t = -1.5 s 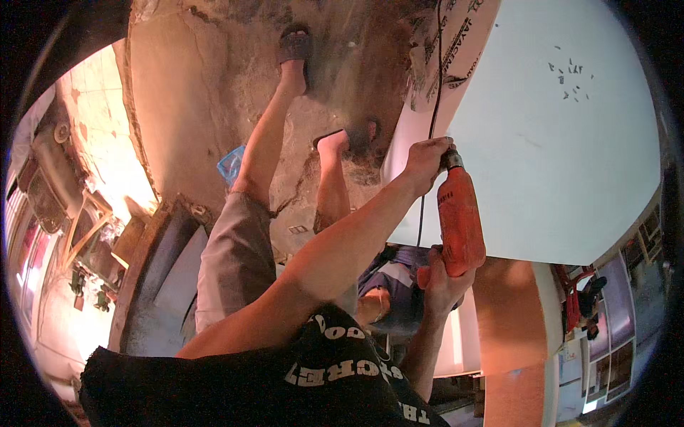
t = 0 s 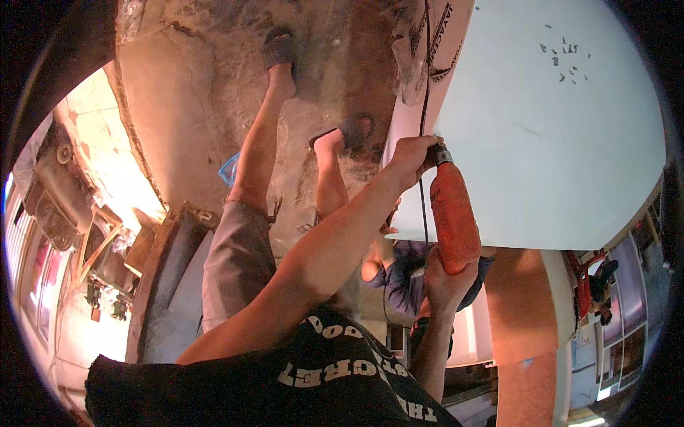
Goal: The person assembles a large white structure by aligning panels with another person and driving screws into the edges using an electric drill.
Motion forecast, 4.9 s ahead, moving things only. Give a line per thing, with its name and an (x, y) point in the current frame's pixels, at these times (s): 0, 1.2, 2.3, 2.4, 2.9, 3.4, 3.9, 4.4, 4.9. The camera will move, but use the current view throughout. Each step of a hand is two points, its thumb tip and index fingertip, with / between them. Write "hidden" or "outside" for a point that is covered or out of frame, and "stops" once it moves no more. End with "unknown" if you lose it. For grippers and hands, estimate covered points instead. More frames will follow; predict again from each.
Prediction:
orange corded electric drill: (453, 216) (444, 206) (282, 209) (279, 218) (353, 281) (359, 280) (358, 274) (379, 276) (388, 279)
small dark screw: hidden hidden hidden hidden hidden (348, 220) (335, 214) (367, 221) (373, 221)
left hand: (435, 137)/(440, 141) (447, 152)/(445, 161) (497, 33)/(496, 26) (494, 24)/(492, 16) (358, 185)/(357, 177) (345, 223)/(352, 220) (330, 215)/(337, 209) (361, 215)/(365, 210) (382, 223)/(383, 224)
right hand: (437, 249)/(463, 227) (439, 236)/(472, 203) (278, 252)/(306, 221) (276, 258)/(300, 226) (333, 302)/(338, 285) (345, 303)/(355, 286) (347, 300)/(353, 285) (365, 299)/(375, 282) (371, 299)/(381, 287)

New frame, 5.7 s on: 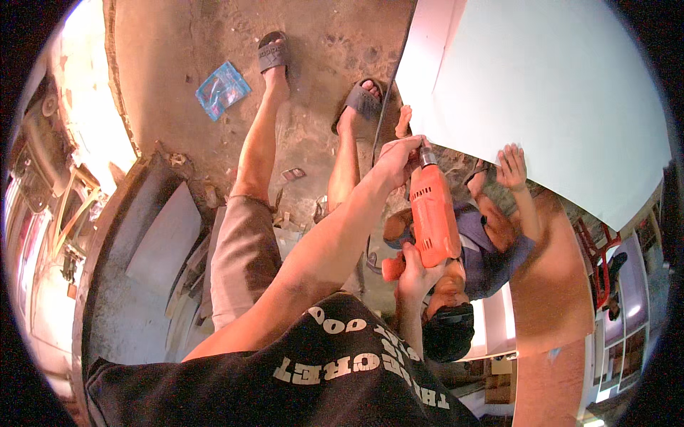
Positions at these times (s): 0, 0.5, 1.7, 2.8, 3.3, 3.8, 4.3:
orange corded electric drill: (433, 216) (433, 213) (431, 212) (429, 200) (435, 200) (423, 198) (413, 189)
left hand: (421, 138)/(426, 141) (419, 137)/(420, 141) (415, 137)/(414, 140) (407, 133)/(423, 143) (410, 133)/(422, 139) (408, 133)/(417, 134) (407, 128)/(409, 136)
right hand: (408, 245)/(430, 230) (411, 242)/(434, 229) (414, 240)/(431, 225) (421, 233)/(443, 214) (427, 229)/(450, 206) (424, 231)/(448, 203) (403, 223)/(425, 204)

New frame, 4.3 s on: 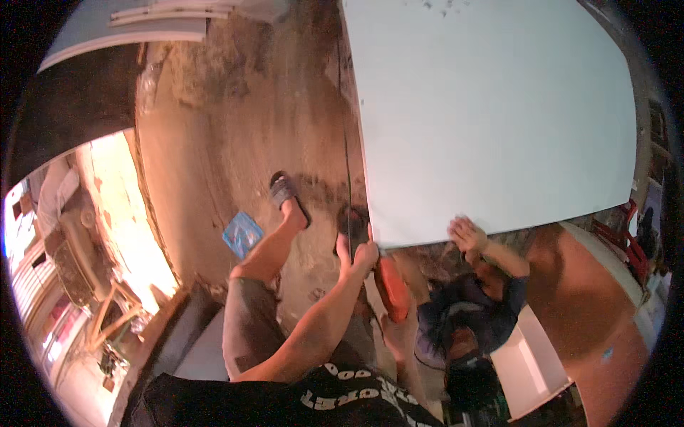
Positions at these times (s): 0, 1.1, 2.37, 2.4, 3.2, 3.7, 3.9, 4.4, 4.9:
orange corded electric drill: (392, 287) (329, 287) (378, 270) (383, 270) (390, 254) (389, 251) (389, 248) (387, 250) (385, 242)
left hand: (378, 243)/(384, 248) (378, 122)/(373, 118) (362, 207)/(368, 208) (368, 206)/(374, 207) (376, 202)/(379, 206) (370, 203)/(379, 207) (366, 203)/(384, 205) (360, 210)/(379, 215) (265, 249)/(278, 260)
right hand: (387, 313)/(401, 296) (314, 312)/(332, 305) (359, 293)/(376, 285) (363, 290)/(380, 282) (378, 280)/(398, 265) (388, 276)/(407, 250) (387, 274)/(406, 245) (385, 273)/(406, 240) (384, 262)/(404, 228)

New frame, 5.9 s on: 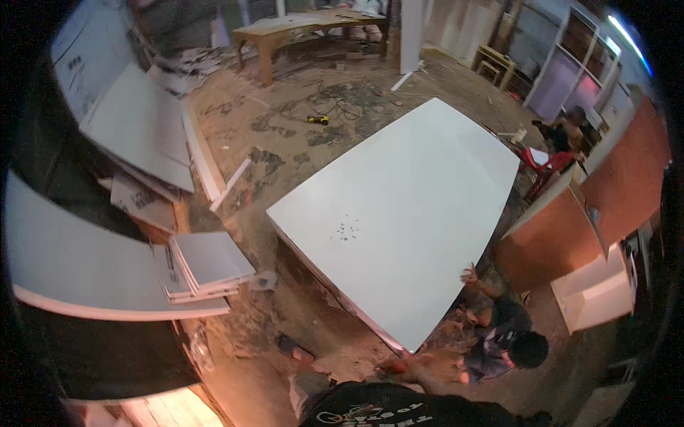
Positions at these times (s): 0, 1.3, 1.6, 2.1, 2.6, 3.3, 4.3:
orange corded electric drill: (393, 366) (326, 261) (307, 233) (260, 219) (261, 185) (312, 84) (282, 129)
left hand: (278, 406)/(288, 408) (194, 272)/(198, 276) (196, 206)/(199, 210) (169, 194)/(170, 199) (225, 137)/(225, 141) (280, 87)/(288, 91) (314, 78)/(315, 79)
right hand: (392, 373)/(394, 358) (321, 267)/(323, 267) (304, 238)/(307, 241) (255, 219)/(259, 223) (254, 182)/(255, 186) (305, 84)/(307, 88) (286, 129)/(291, 133)

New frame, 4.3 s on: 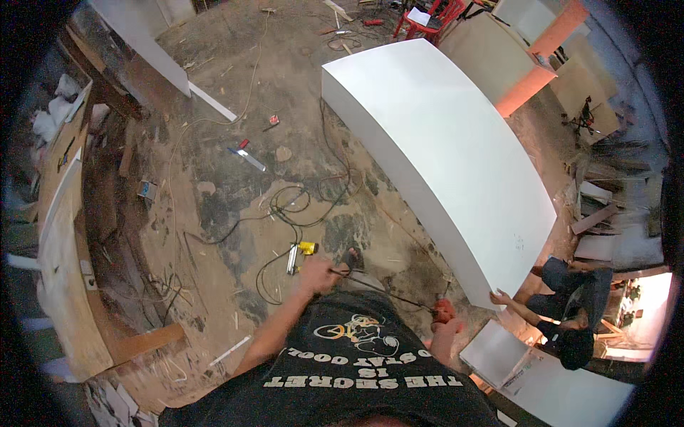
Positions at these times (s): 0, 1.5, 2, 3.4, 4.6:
orange corded electric drill: (444, 311) (339, 316) (327, 305) (321, 284) hidden
left hand: (332, 275)/(326, 272) (285, 187)/(283, 187) (326, 168)/(323, 169) (380, 176)/(374, 176) (309, 112)/(306, 115)
right hand: (455, 304)/(450, 298) (325, 319)/(328, 324) (318, 300)/(320, 304) (320, 277)/(316, 278) (355, 217)/(354, 218)

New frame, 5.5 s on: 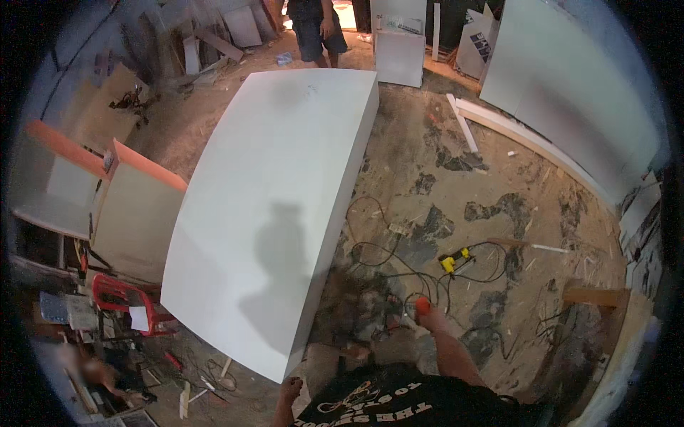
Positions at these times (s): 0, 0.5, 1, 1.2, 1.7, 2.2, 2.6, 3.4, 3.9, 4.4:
orange corded electric drill: (422, 306) (410, 366) (375, 365) (379, 354) (375, 367) stops
left hand: (299, 380)/(297, 380) (284, 387)/(275, 382) (266, 375)/(269, 377) (263, 376)/(268, 379) (270, 380)/(276, 384) (268, 379)/(279, 376) (266, 382)/(273, 383) (266, 377)/(273, 378) (270, 376)/(275, 382) (268, 388)/(266, 393)
right hand: (416, 316)/(424, 309) (413, 369)/(423, 362) (389, 375)/(391, 370) (396, 365)/(387, 353) (357, 374)/(360, 365) (292, 360)/(302, 350) (289, 372)/(299, 363) (275, 379)/(288, 372) (279, 380)/(288, 372) (336, 376)/(342, 372)

